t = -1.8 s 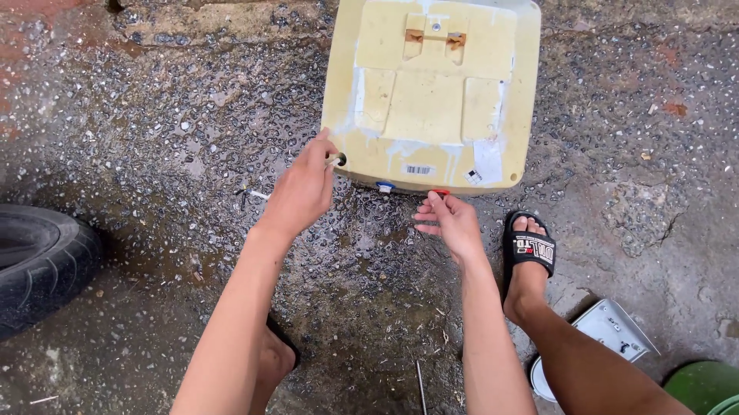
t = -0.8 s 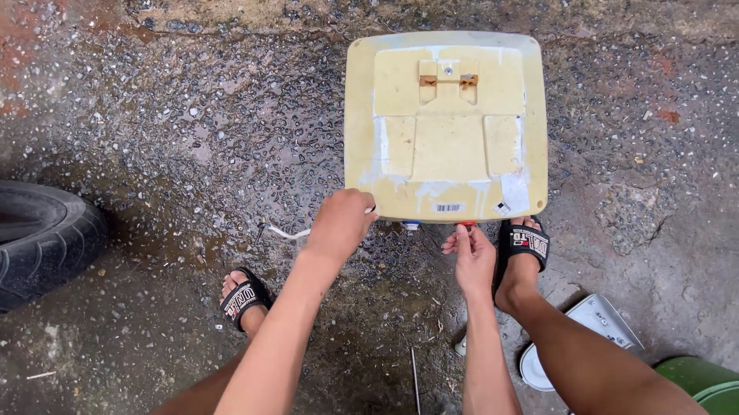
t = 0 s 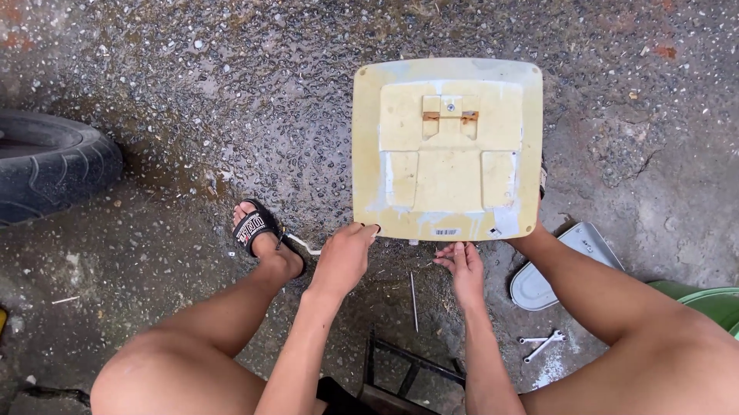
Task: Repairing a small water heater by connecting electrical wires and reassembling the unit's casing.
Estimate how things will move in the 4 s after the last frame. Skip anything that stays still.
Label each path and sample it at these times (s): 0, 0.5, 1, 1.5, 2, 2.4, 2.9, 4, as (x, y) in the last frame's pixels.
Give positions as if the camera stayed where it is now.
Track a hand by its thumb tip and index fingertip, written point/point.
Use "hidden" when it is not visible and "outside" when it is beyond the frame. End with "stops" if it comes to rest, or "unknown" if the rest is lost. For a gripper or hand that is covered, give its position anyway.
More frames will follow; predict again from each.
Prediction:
cream-yellow water heater: (447, 150) (446, 150) (447, 147) (443, 150) (463, 137) (472, 100) (449, 50) (439, 34)
white power cord: (316, 251) (295, 251) (286, 227) (301, 229) (313, 155) (312, 69) (316, 75) (327, 86)
left hand: (367, 240)/(374, 230) (369, 239)/(366, 241) (365, 228)/(364, 236) (372, 245)/(370, 231) (396, 193)/(381, 175) (405, 87)/(390, 71) (380, 12)/outside (343, 13)/(338, 30)
right hand: (462, 244)/(450, 248) (460, 245)/(450, 247) (459, 245)/(449, 245) (460, 241)/(448, 250) (479, 214)/(461, 231) (498, 121)/(486, 153) (482, 131)/(456, 127) (485, 106)/(464, 111)

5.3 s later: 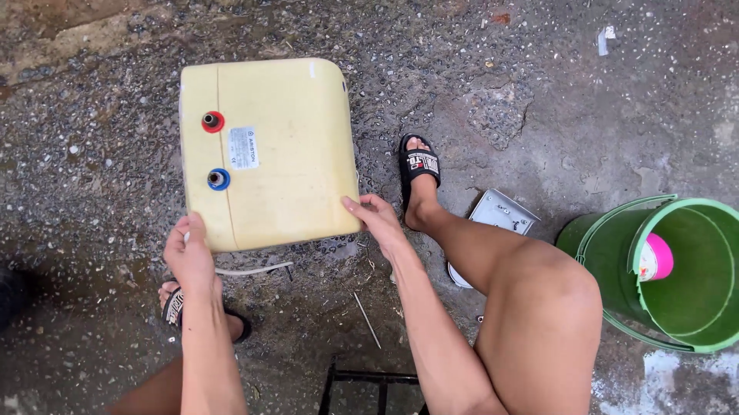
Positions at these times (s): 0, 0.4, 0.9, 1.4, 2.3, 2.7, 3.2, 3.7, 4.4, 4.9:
cream-yellow water heater: (269, 154) (277, 182) (273, 183) (277, 181) (279, 179) stops
white power cord: (231, 272) (261, 320) (261, 334) (244, 328) (144, 325) (170, 346) (170, 352) (148, 304) (176, 287) (174, 292)
left hand: (192, 215)/(203, 225) (228, 273)/(238, 263) (243, 264)/(243, 259) (250, 265)/(243, 260) (231, 280)/(236, 276) (228, 272)/(236, 270) (229, 272)/(233, 270) (235, 284)/(236, 283) (235, 271)/(240, 272) (235, 272)/(239, 272)
right hand: (344, 197)/(352, 201) (348, 202)/(370, 191) (348, 237)/(353, 189) (352, 236)/(353, 184) (363, 231)/(355, 185) stops

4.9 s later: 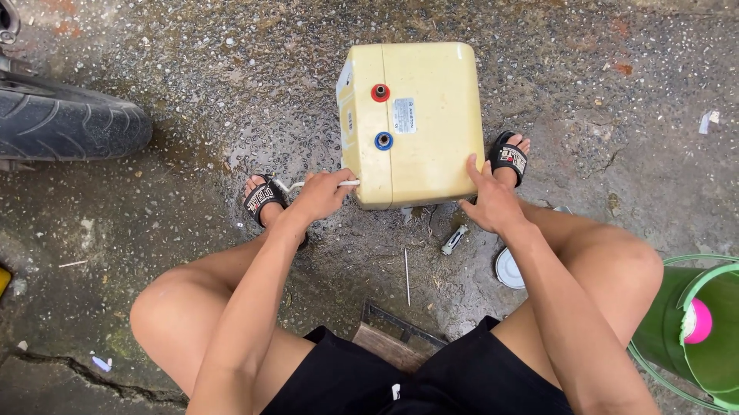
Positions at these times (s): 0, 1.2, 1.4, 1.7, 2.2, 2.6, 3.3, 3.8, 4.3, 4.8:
cream-yellow water heater: (411, 124) (411, 125) (411, 124) (409, 126) (409, 126) (410, 131) (409, 128) (400, 127) (399, 126) (389, 136)
white power cord: (300, 184) (355, 242) (355, 245) (351, 198) (337, 240) (339, 240) (347, 232) (326, 228) (318, 227) (325, 230)
left hand: (353, 189)/(353, 191) (352, 180)/(361, 183) (353, 183)/(363, 185) (354, 188)/(360, 192) (347, 177)/(344, 178) (353, 182)/(348, 184) (346, 177)/(352, 194) (323, 169)/(319, 178) (327, 170)/(322, 178) (326, 179)/(326, 185)
right hand: (463, 202)/(473, 156) (459, 205)/(473, 156) (458, 206)/(473, 156) (458, 208)/(471, 159) (457, 209)/(467, 161) (456, 211)/(468, 163) (484, 167)/(473, 179) (464, 180)/(455, 188) (456, 198)/(459, 188) (452, 198)/(448, 188)

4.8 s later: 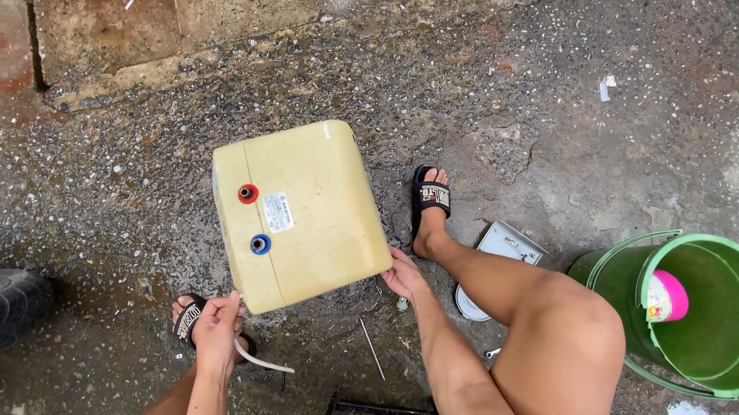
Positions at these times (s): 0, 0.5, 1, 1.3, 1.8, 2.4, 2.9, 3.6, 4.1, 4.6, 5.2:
cream-yellow water heater: (300, 216) (298, 217) (296, 213) (297, 213) (297, 211) (298, 210) (301, 211) (311, 203) (309, 196) (325, 179) (324, 188)
white power cord: (246, 355) (246, 349) (242, 349) (247, 352) (247, 350) (248, 346) (244, 349) (225, 342) (217, 323) (221, 318) (212, 331)
left hand: (233, 298)/(236, 303) (232, 296)/(236, 302) (232, 294)/(236, 298) (232, 290)/(233, 298) (233, 288)/(233, 297) (231, 285)/(230, 296) (233, 284)/(231, 293) (260, 292)/(257, 290) (272, 294)/(282, 302) (275, 291)/(279, 303) (272, 297)/(274, 310)
right hand: (385, 256)/(379, 246) (381, 255)/(379, 250) (389, 254)/(379, 247) (386, 254)/(384, 243) (383, 254)/(384, 245) (382, 254)/(384, 241) (383, 251)/(383, 245) (403, 224)/(391, 234) (370, 205)/(394, 202) (396, 194)/(413, 192) (393, 198)/(412, 198)

